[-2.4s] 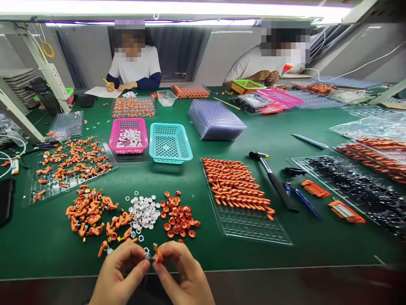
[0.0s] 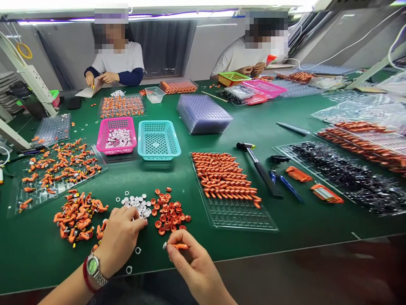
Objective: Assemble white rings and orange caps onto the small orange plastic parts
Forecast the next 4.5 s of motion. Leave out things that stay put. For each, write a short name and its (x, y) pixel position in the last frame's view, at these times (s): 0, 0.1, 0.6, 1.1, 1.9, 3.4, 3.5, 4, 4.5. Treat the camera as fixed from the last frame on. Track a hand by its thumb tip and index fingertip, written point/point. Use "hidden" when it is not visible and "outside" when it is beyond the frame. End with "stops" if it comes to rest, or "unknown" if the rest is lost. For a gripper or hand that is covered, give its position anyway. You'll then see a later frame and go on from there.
orange plastic earpiece part: (179, 247) (177, 246) (170, 253) (161, 260) (161, 261) (186, 240) (186, 239) (180, 247) (172, 252)
small white ring: hidden hidden (148, 246) (147, 258) (149, 265) (174, 242) (175, 240) (165, 247) (160, 249)
round orange cap: hidden hidden hidden hidden hidden (161, 225) (161, 225) (163, 232) (155, 251)
left hand: (140, 222)/(147, 226) (139, 223)/(149, 225) (144, 245)/(150, 245) (146, 262)/(153, 257) (145, 271)/(145, 255) (156, 223)/(165, 222) (156, 222)/(163, 224) (157, 240)/(165, 239) (154, 255)/(161, 247)
right hand: (167, 243)/(168, 253) (167, 243)/(167, 252) (162, 250)/(163, 262) (152, 261)/(155, 268) (147, 265)/(154, 264) (175, 238)/(174, 245) (176, 238)/(175, 244) (168, 246)/(170, 254) (164, 249)/(167, 261)

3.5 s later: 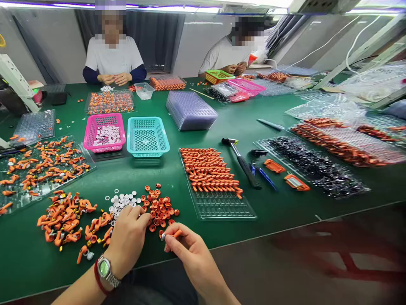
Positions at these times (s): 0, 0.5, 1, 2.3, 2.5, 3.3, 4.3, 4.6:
orange plastic earpiece part: (174, 235) (168, 243) (161, 248) (164, 259) (163, 260) (144, 257) (152, 266) (145, 268)
small white ring: (164, 236) (154, 243) (149, 247) hidden hidden hidden hidden hidden
round orange cap: (151, 222) (152, 229) (145, 248) hidden hidden (143, 255) (140, 256) (139, 256)
left hand: (146, 220)/(153, 221) (146, 238)/(155, 236) (144, 253)/(150, 245) (144, 269)/(153, 265) (142, 266)/(152, 264) (142, 260)/(144, 253) (142, 270)/(153, 262) (138, 258)/(145, 255)
right hand: (164, 234)/(164, 240) (156, 243)/(159, 250) (153, 246)/(156, 257) (140, 272)/(155, 270) (149, 268)/(153, 265) (149, 261)/(146, 247) (149, 268)/(151, 253) (152, 255)/(143, 248)

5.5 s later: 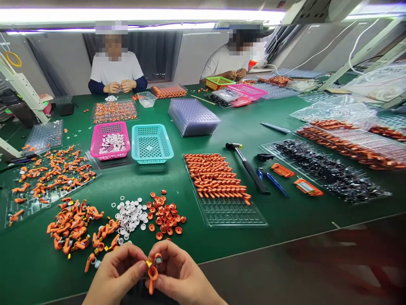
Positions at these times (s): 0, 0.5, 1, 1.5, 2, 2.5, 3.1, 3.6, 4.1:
orange plastic earpiece part: (152, 275) (152, 270) (153, 263) (156, 264) (153, 267) (155, 278) (152, 276) (151, 267) (154, 265)
round orange cap: (158, 258) (159, 263) (158, 261) (161, 265) hidden hidden hidden hidden hidden
left hand: (150, 262)/(149, 267) (152, 263)/(147, 269) (152, 266)/(147, 271) (156, 263)/(149, 272) (156, 264)/(150, 270) (154, 271)/(157, 264) (145, 268)/(152, 269) (145, 266)/(153, 266) (145, 270)/(159, 267)
right hand: (154, 284)/(153, 261) (151, 274)/(154, 261) (150, 268)/(154, 261) (152, 271)/(155, 266) (152, 272)/(155, 266) (154, 269)/(151, 268) (162, 274)/(154, 267) (159, 272)/(149, 266) (155, 272)/(155, 267)

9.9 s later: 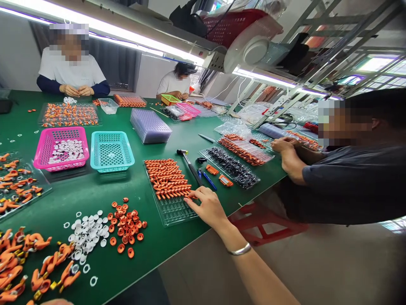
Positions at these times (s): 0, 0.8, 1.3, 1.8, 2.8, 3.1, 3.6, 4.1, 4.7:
orange plastic earpiece part: (189, 197) (190, 197) (194, 205) stops
orange plastic earpiece part: hidden hidden hidden (53, 301) (75, 285) (76, 286) (76, 288) (72, 293) (80, 294)
pile of orange plastic parts: (25, 264) (25, 264) (25, 264) (27, 277) (20, 274) stops
right hand: (186, 197)/(188, 199) (190, 191)/(194, 200) (97, 278)/(78, 291) (88, 274)/(66, 278) (87, 288)/(88, 280) (87, 288)/(87, 280) (87, 294)/(88, 275) (88, 301)/outside (86, 303)/(80, 304)

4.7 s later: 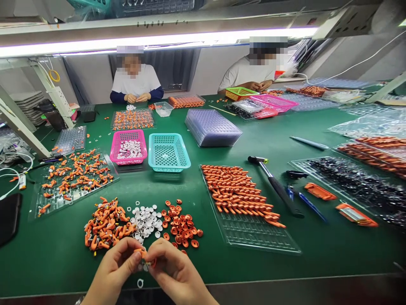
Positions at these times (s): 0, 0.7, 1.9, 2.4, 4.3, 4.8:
right hand: (149, 266)/(146, 264) (150, 264)/(148, 251) (147, 260)/(148, 260) (150, 260)/(149, 257) unknown

